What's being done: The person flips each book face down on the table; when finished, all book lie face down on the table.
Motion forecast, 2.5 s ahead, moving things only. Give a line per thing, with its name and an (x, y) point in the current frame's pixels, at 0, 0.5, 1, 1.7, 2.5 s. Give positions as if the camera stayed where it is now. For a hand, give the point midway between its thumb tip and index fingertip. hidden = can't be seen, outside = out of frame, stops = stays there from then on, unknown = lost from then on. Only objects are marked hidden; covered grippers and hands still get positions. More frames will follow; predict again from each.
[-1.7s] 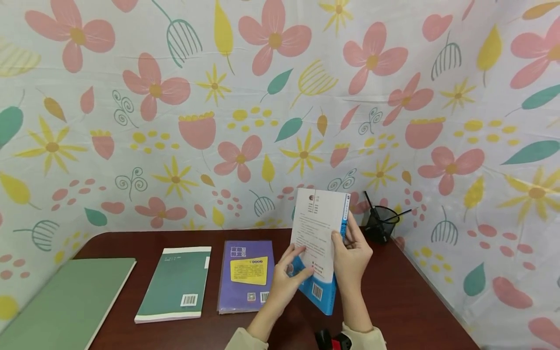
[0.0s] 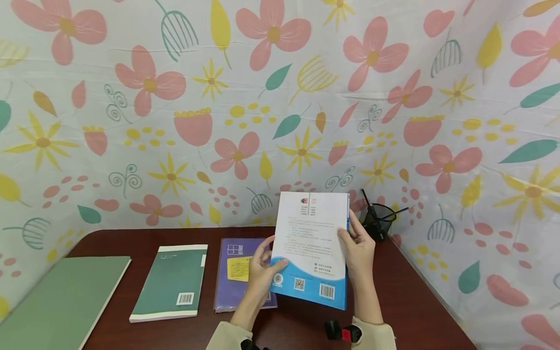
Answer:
white and blue book: (311, 248) (310, 244) (316, 246) (319, 257) (321, 269)
left hand: (290, 247) (291, 247) (298, 249) (302, 260) (308, 271)
right hand: (354, 217) (352, 219) (354, 232) (353, 246) (354, 256)

